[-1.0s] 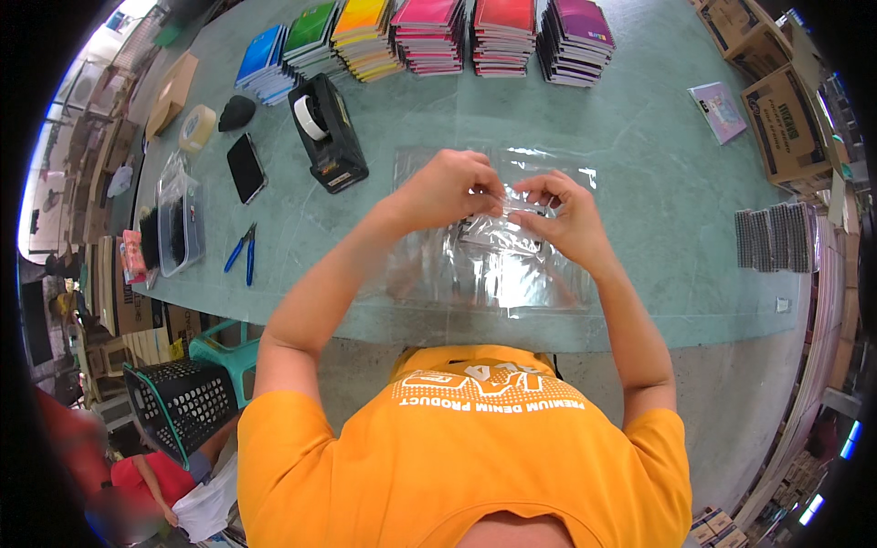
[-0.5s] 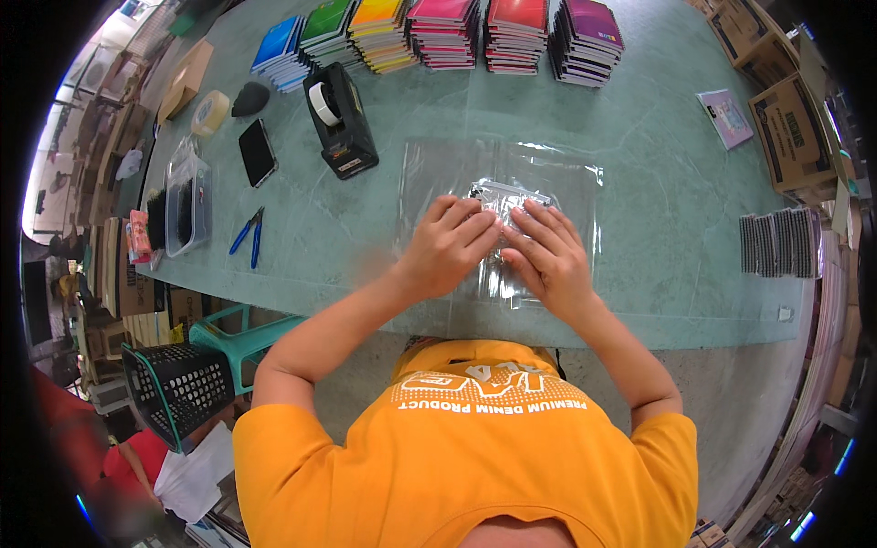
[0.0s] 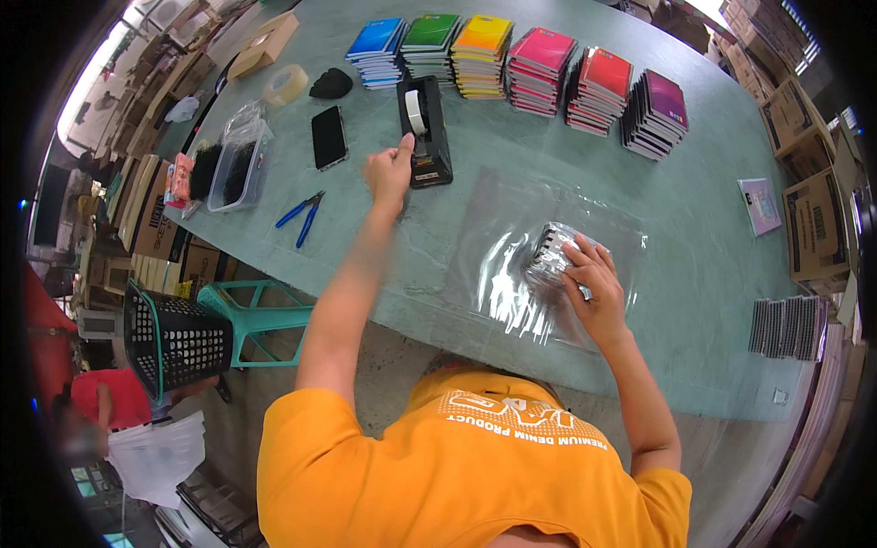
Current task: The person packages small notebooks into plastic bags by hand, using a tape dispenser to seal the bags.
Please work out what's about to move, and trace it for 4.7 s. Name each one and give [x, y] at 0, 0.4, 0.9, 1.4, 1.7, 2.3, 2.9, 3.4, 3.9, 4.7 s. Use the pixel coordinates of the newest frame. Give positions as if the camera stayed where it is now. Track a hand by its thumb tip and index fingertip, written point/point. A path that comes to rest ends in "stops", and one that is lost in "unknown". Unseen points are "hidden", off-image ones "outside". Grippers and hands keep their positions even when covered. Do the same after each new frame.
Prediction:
left hand: [410, 139]/[401, 146] [421, 181]/[419, 190] [556, 263]/[537, 280] [589, 357]/[589, 351] [551, 278]/[543, 216] [549, 205]/[555, 220] [526, 268]/[576, 235] [523, 275]/[549, 273] [557, 253]/[558, 254] [553, 274]/[565, 219]
right hand: [564, 277]/[569, 275] [570, 276]/[567, 246] [560, 283]/[569, 241] [539, 271]/[538, 208] [583, 278]/[617, 220] [580, 231]/[567, 221] [550, 288]/[575, 259] [563, 290]/[565, 262] [560, 292]/[556, 269] [560, 281]/[568, 272]

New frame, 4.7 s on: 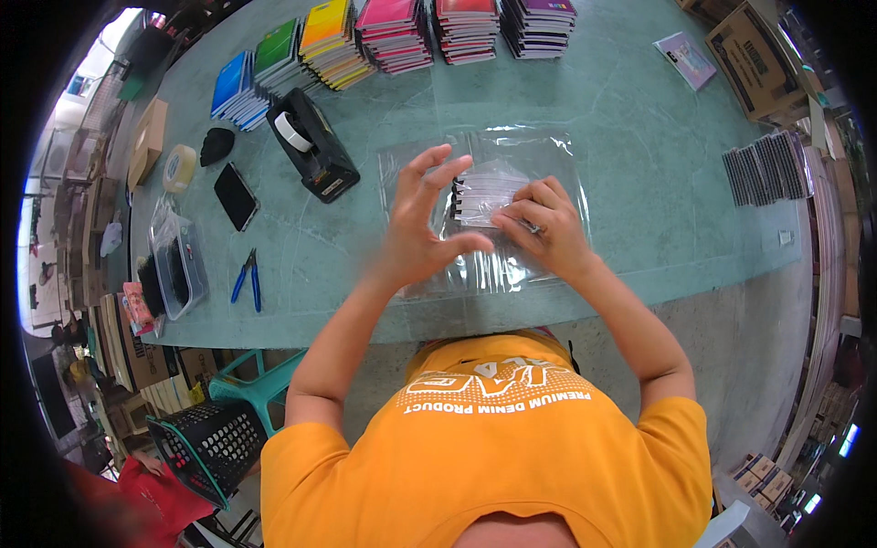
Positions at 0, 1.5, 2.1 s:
left hand: [485, 228]/[469, 168] [299, 148]/[303, 161] [392, 212]/[405, 219]
right hand: [500, 228]/[504, 215] [504, 227]/[476, 201] [504, 219]/[483, 181]

